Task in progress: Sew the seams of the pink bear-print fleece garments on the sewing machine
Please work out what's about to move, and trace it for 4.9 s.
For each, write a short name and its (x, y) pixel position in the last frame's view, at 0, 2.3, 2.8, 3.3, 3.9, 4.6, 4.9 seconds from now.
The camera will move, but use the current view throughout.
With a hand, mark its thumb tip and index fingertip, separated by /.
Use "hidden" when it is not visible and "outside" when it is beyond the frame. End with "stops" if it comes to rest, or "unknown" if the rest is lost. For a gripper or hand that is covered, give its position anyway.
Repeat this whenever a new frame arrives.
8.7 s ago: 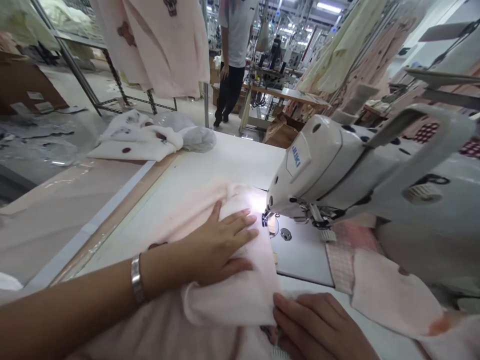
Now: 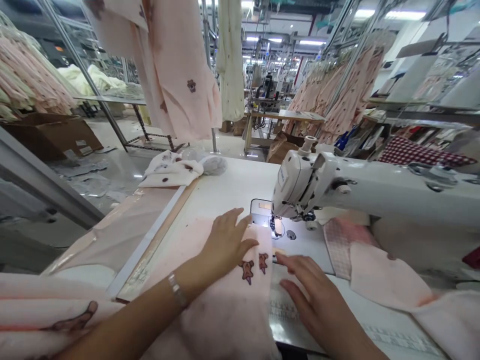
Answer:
pink bear-print fleece garment: (214, 295) (195, 264) (220, 271) (218, 272) (221, 274) (220, 267) (217, 260)
right hand: (289, 279)/(278, 258) (257, 337)/(266, 351) (288, 309)/(282, 302) (264, 301)/(268, 308) (284, 312)/(268, 309) (285, 305)/(273, 303) (291, 294)/(276, 293)

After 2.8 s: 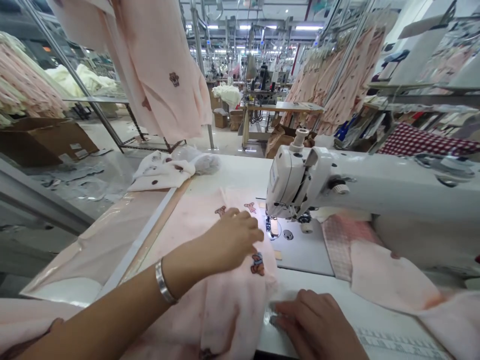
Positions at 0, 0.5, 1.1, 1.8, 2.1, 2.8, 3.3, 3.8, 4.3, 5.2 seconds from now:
pink bear-print fleece garment: (210, 280) (208, 281) (210, 285) (210, 276) (207, 267) (218, 252) (218, 250) (219, 211) (206, 240) (188, 250)
left hand: (252, 244)/(256, 242) (268, 253)/(265, 253) (262, 248)/(263, 251) (260, 243)/(259, 249) (263, 265)/(269, 249) (267, 245)/(272, 233) (266, 243)/(265, 246) (256, 212)/(261, 208) (255, 276)/(276, 262) (249, 245)/(251, 250)
right hand: (283, 318)/(277, 311) (257, 311)/(262, 318) (277, 326)/(260, 323) (279, 316)/(266, 313) (286, 304)/(270, 302) (287, 279)/(271, 275) (282, 273)/(270, 271) (271, 244)/(268, 237) (204, 212)/(204, 202) (271, 241)/(274, 245)

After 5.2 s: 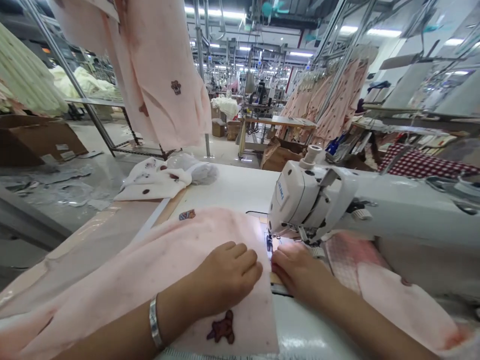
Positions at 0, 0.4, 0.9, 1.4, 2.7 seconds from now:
pink bear-print fleece garment: (180, 275) (184, 278) (191, 260) (199, 254) (252, 293)
left hand: (250, 269)/(252, 274) (260, 294)/(269, 281) (265, 272)/(270, 261) (241, 266)/(250, 250) (279, 277)/(269, 246)
right hand: (273, 262)/(276, 267) (286, 253)/(285, 255) (284, 242)/(285, 247) unknown

